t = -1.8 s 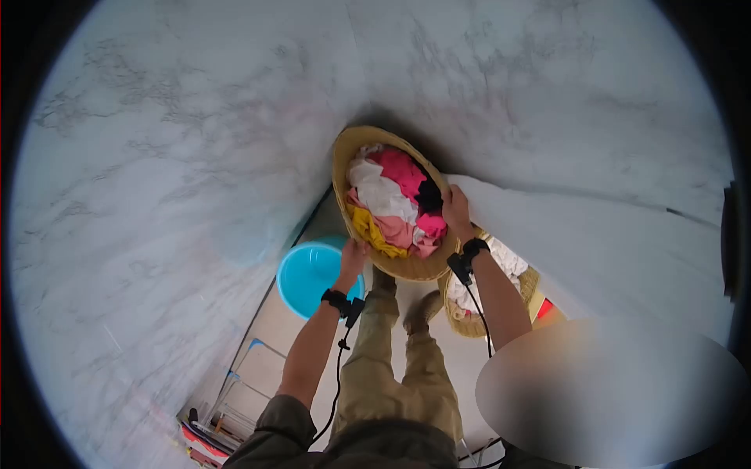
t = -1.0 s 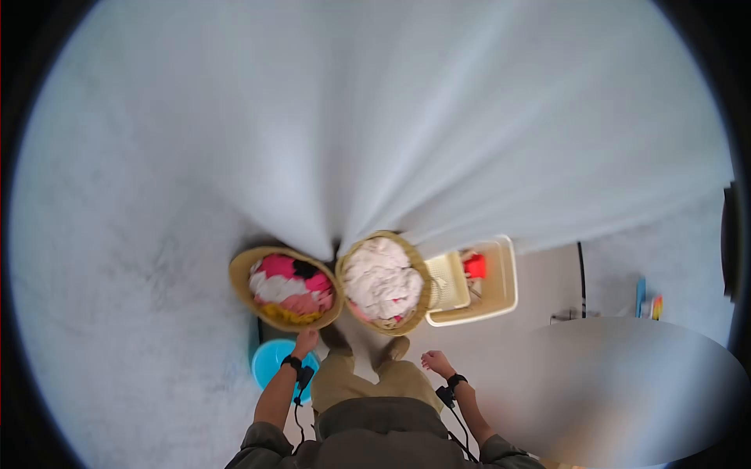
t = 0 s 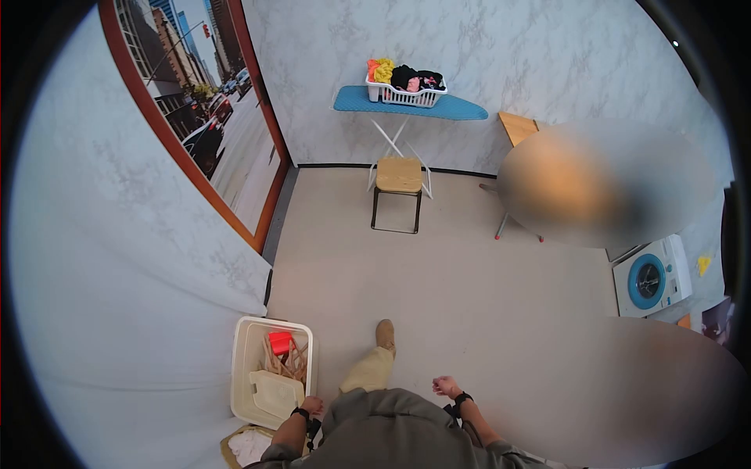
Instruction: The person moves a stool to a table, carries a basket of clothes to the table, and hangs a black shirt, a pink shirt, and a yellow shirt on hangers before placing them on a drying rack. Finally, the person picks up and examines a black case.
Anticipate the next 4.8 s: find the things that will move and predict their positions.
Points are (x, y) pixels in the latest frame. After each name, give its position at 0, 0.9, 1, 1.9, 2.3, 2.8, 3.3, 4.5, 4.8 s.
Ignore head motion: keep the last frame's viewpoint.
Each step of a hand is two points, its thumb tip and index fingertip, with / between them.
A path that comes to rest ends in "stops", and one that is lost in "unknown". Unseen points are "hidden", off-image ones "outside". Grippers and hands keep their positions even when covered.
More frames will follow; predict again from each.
wooden stool with metal legs: (398, 184) (398, 184) (398, 184) (401, 178) (423, 172) (480, 202) (564, 261) (676, 341) (677, 351)
left hand: (322, 400)/(325, 401) (363, 215)/(362, 219) (367, 205)/(365, 210) (386, 168)/(382, 175) (400, 163)/(403, 161) (455, 183)/(465, 181) (544, 235)/(554, 231) (670, 326)/(671, 322) (672, 339)/(673, 334)
right hand: (433, 380)/(432, 383) (444, 208)/(443, 212) (434, 189)/(434, 192) (420, 163)/(423, 173) (449, 162)/(444, 173) (494, 209)/(499, 218) (568, 284)/(573, 293) (670, 364)/(672, 365) (669, 373)/(672, 373)

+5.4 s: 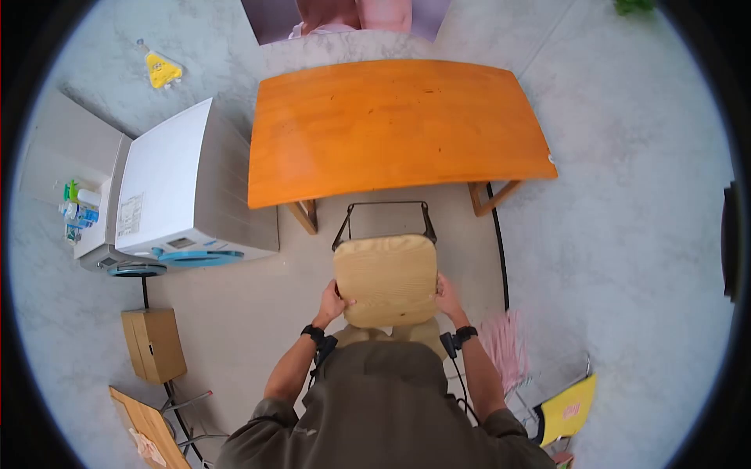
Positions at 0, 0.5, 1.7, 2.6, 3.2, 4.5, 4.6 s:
wooden stool with metal legs: (386, 277) (407, 233) hidden (385, 202) stops
left hand: (355, 301)/(347, 284) (380, 237)/(374, 231) (380, 254)/(375, 249) (336, 306)/(339, 308) (339, 439)/(341, 437) outside outside
right hand: (431, 299)/(433, 271) (436, 231)/(435, 220) (428, 246)/(429, 241) (398, 249)/(395, 249) (300, 356)/(304, 356) outside outside

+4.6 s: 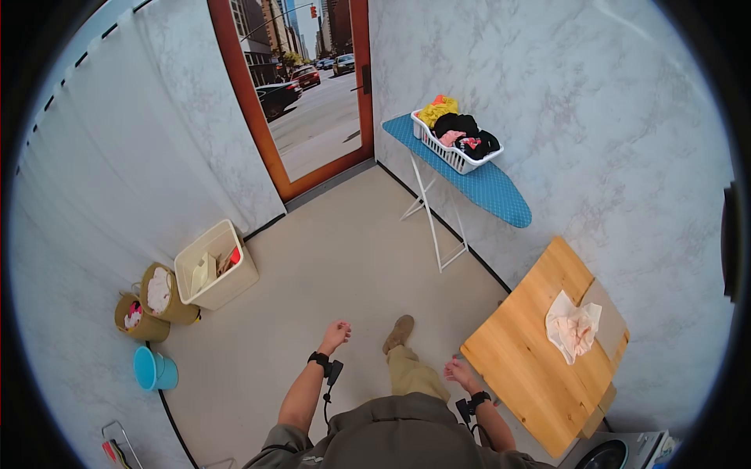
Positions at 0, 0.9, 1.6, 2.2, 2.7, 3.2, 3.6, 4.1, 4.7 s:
white plastic laundry basket of clothes: (456, 138) (454, 132) (453, 138) (462, 118) (461, 94) (496, 83) (527, 90) (548, 90) (583, 118)
left hand: (347, 327)/(349, 327) (409, 114)/(408, 116) (440, 119)/(435, 122) (464, 120)/(461, 123) (463, 105)/(465, 110) (507, 84)/(507, 90) (522, 88)/(523, 91) (540, 88)/(541, 92) (569, 110)/(569, 112)
right hand: (446, 364)/(445, 367) (487, 156)/(488, 162) (470, 164)/(471, 165) (457, 126)/(459, 128) (452, 91)/(453, 96) (471, 82)/(472, 85) (524, 98)/(528, 103) (545, 97)/(548, 102) (590, 136)/(593, 143)

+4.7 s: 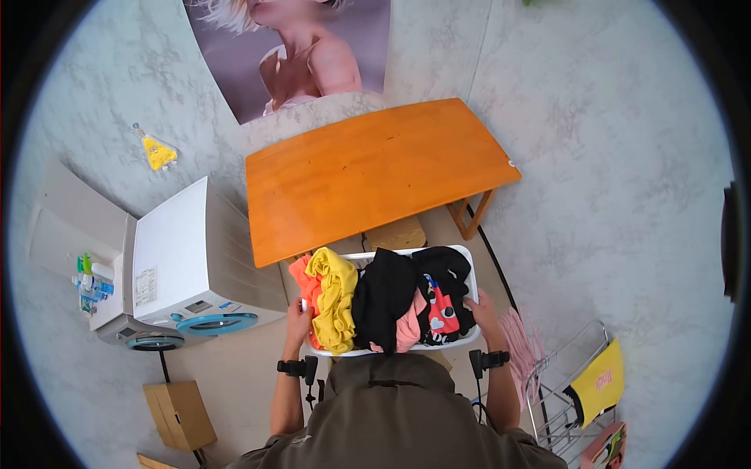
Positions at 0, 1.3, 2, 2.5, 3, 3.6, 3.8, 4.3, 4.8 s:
white plastic laundry basket of clothes: (390, 300) (376, 230) stops
black shirt with red graphic: (444, 297) (444, 297) (419, 213) (411, 184) (420, 200) (419, 186) (429, 161) (457, 93) (522, 90)
left hand: (312, 306)/(310, 302) (316, 250)/(314, 248) (316, 250)/(314, 240) (350, 197)/(347, 185) (399, 193)/(404, 182) (413, 141)/(420, 135) (417, 108)/(425, 98) outside outside
right hand: (466, 298)/(466, 289) (438, 218)/(437, 212) (422, 204)/(427, 200) (420, 180)/(419, 175) (398, 227)/(398, 215) (428, 227)/(429, 227) (466, 176)/(467, 177) (549, 90)/(545, 85) unknown

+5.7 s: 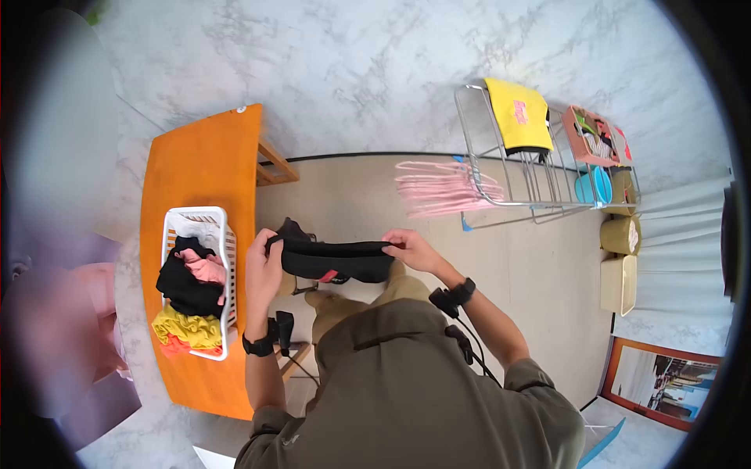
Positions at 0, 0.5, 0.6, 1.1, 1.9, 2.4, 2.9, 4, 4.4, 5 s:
black shirt with red graphic: (332, 258) (394, 238) (400, 231) (396, 177) (357, 116) (371, 140) (353, 129) (340, 122) (352, 106) (349, 105)
pink clothes hanger: hidden hidden hidden hidden (444, 176) (418, 132) (387, 124) (376, 120) (379, 65) (378, 70)
left hand: (277, 242)/(277, 242) (369, 239)/(363, 241) (374, 232)/(369, 234) (361, 170)/(357, 174) (334, 115)/(331, 116) (341, 122)/(338, 122) (331, 115)/(330, 110) (353, 116)/(358, 108) (336, 82)/(334, 75) (333, 77)/(333, 69)
right hand: (386, 249)/(383, 245) (467, 214)/(468, 208) (461, 204)/(460, 197) (468, 158)/(467, 147) (448, 176)/(447, 178) (436, 139)/(433, 136) (410, 129)/(406, 126) (383, 116)/(380, 113) (386, 102)/(387, 95) (359, 95)/(358, 91)

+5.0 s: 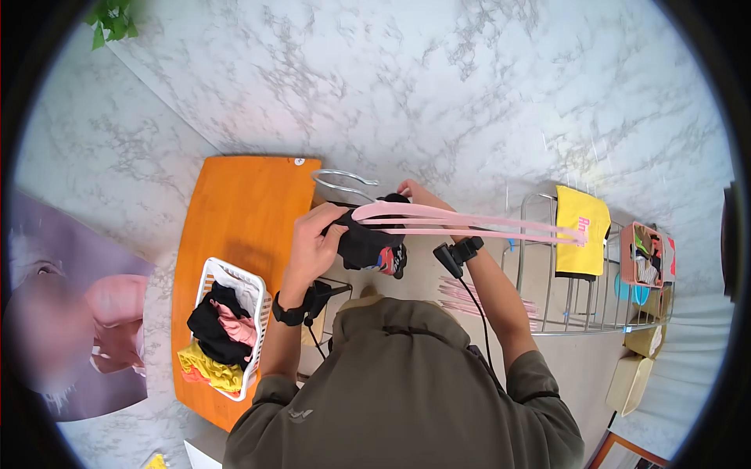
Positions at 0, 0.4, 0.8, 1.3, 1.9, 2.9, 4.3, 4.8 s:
black shirt with red graphic: (373, 238) (374, 225) (392, 204) (390, 214) (394, 243) (393, 234) (407, 233) (428, 234)
pink clothes hanger: (405, 217) (369, 168) (374, 158) (374, 177) (404, 205) (426, 195) (417, 201) (438, 206)
left hand: (344, 222)/(345, 212) (315, 216)/(317, 207) (320, 207)/(320, 196) (327, 221)/(323, 216) (348, 228)/(352, 219) (310, 213)/(308, 207) (326, 214)/(322, 212) (366, 213)/(361, 208)
right hand: (397, 209)/(401, 196) (448, 152)/(442, 142) (481, 131)/(475, 122) (488, 158)/(475, 151) (448, 193)/(437, 186) (486, 206)/(491, 204) (504, 225)/(503, 215) (503, 235)/(507, 228)

